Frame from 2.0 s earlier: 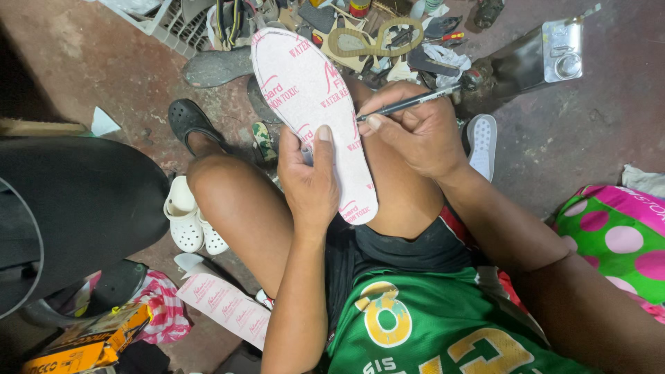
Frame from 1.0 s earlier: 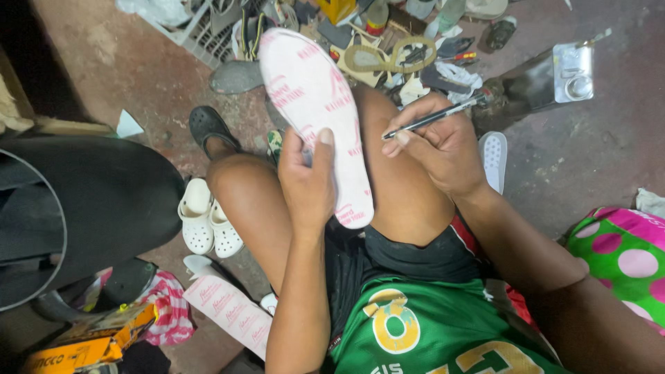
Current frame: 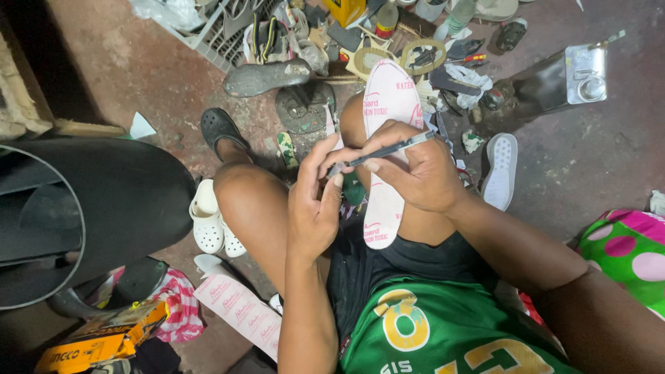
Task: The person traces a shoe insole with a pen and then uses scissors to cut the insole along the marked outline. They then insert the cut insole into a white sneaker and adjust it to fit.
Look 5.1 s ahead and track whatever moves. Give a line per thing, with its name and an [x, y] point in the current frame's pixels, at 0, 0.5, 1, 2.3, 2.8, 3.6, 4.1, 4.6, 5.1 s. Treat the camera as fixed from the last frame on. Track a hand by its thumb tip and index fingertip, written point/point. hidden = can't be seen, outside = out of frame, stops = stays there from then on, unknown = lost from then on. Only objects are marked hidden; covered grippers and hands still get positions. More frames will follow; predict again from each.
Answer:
white insole with pink print: [391, 148] [397, 131] [383, 135] [296, 135] [295, 134] [303, 138] [274, 171] [258, 125] [284, 106]
black pen: [387, 152] [373, 168] [363, 180] hidden hidden hidden hidden hidden hidden
large dark metal scissors: hidden hidden hidden hidden [448, 142] [462, 164] [562, 138] [356, 136] [352, 139]
left hand: [340, 177]/[333, 139] [343, 185]/[327, 147] [335, 187]/[314, 155] [306, 159]/[297, 132] [319, 147]/[301, 138] [320, 149]/[304, 135] [292, 180]/[276, 155] [270, 122]/[250, 101] [301, 109]/[281, 93]
right hand: [370, 164]/[369, 154] [365, 176]/[366, 162] [354, 206]/[354, 168] [461, 102]/[451, 98] [435, 162]/[451, 159] [452, 172]/[462, 179] [558, 161]/[549, 178] [379, 203]/[389, 189] [367, 201]/[377, 181]

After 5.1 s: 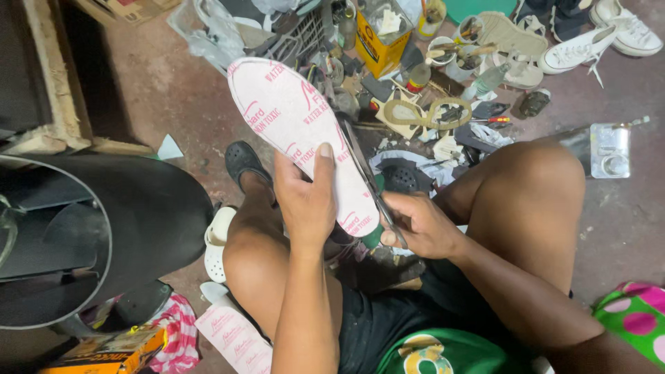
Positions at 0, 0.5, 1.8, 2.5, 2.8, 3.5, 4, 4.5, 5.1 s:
white insole with pink print: [310, 143] [322, 151] [330, 148] [343, 152] [339, 163] [345, 163] [348, 165] [350, 172] [350, 176]
large dark metal scissors: [368, 179] [375, 188] [382, 187] [388, 186] [379, 183] [384, 182] [384, 174] stops
left hand: [325, 148]/[308, 131] [334, 153]/[320, 138] [349, 153]/[330, 134] [361, 159]/[345, 138] [341, 149]/[329, 137] [354, 149]/[342, 138] [358, 153]/[348, 143] [360, 161]/[351, 147] [355, 155]/[347, 144]
right hand: [377, 239]/[387, 221] [382, 238]/[371, 217] [386, 225]/[375, 219] [387, 217]/[377, 213] [380, 227]/[379, 216] [380, 223]/[383, 216] [382, 218]/[395, 217] stops

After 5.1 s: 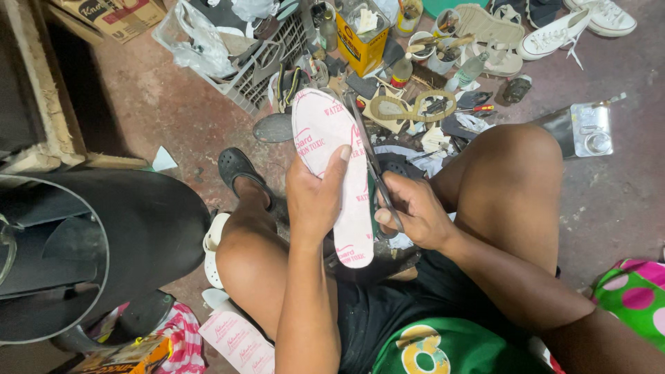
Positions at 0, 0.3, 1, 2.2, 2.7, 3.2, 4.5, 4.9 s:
white insole with pink print: [341, 171] [338, 170] [340, 175] [341, 186] [338, 192] [342, 195] [370, 138] [351, 125]
large dark metal scissors: [374, 164] [369, 159] [374, 159] [374, 158] [379, 160] [382, 159] [415, 133] [411, 135]
left hand: [345, 150]/[337, 141] [343, 150]/[333, 139] [349, 158]/[343, 148] [353, 173]/[348, 159] [352, 180]/[350, 168] [358, 182]/[354, 169] [420, 183]/[417, 190] [330, 149]/[380, 130]
right hand: [376, 213]/[389, 210] [375, 214]/[387, 210] [376, 212]/[390, 208] [379, 209]/[391, 205] [388, 209]/[397, 203] [394, 207]/[410, 197] [412, 184]/[421, 182] [405, 186]/[413, 180]

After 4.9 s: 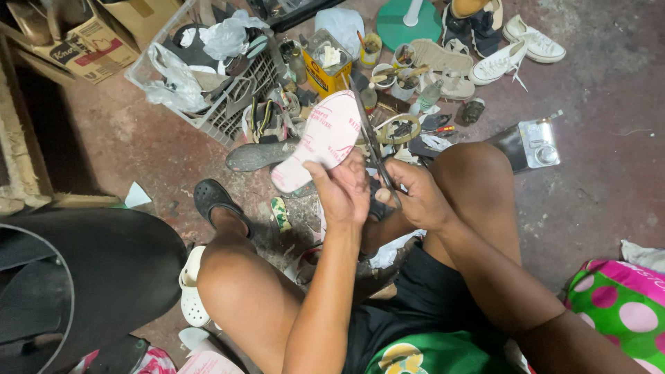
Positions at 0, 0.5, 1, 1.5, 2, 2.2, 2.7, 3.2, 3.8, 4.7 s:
white insole with pink print: [320, 142] [317, 181] [314, 180] [304, 177] [295, 193] [289, 191] [282, 190] [269, 188] [255, 180] [228, 170]
large dark metal scissors: [374, 145] [374, 145] [376, 141] [366, 147] [357, 153] [355, 154] [357, 154] [354, 160] [347, 163] [342, 172]
left hand: [303, 165]/[347, 145] [344, 161]/[357, 166] [344, 164]/[353, 168] [330, 171]/[338, 167] [334, 158]/[347, 164] [330, 159]/[342, 167] [330, 164]/[335, 164] [328, 158]/[331, 156] [319, 155]/[321, 154] [316, 166]/[316, 164]
right hand: [374, 192]/[382, 187] [376, 194]/[372, 182] [378, 193]/[379, 183] [370, 199]/[379, 190] [361, 205]/[373, 195] [360, 208]/[372, 196] [363, 205]/[374, 194] [362, 208]/[375, 199] [356, 218]/[369, 203] [355, 221]/[370, 203]

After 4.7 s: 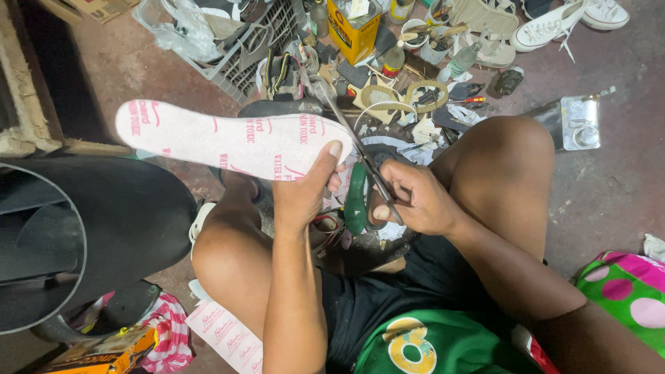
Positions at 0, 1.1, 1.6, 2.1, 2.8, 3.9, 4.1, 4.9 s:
white insole with pink print: [237, 142] [228, 117] [239, 113] [253, 102] [266, 104] [285, 104] [288, 104] [298, 104]
left hand: [336, 148]/[336, 145] [325, 147]/[323, 141] [333, 153]/[327, 147] [328, 150]/[326, 144] [334, 159]/[332, 154] [328, 164]/[330, 161] [331, 164]/[332, 161] [335, 165]/[338, 160]

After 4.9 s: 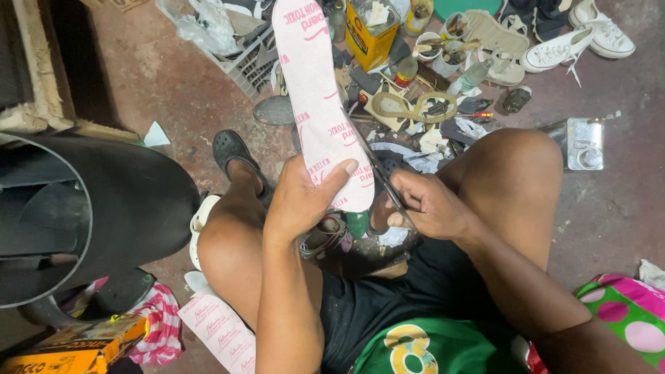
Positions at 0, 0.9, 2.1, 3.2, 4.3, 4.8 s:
white insole with pink print: [319, 106] [309, 107] [315, 117] [326, 123] [330, 125] [331, 127]
left hand: [351, 169]/[353, 164] [343, 159]/[344, 155] [333, 149]/[335, 145] [343, 157]/[342, 151] [347, 159]/[353, 157] [347, 159]/[353, 157]

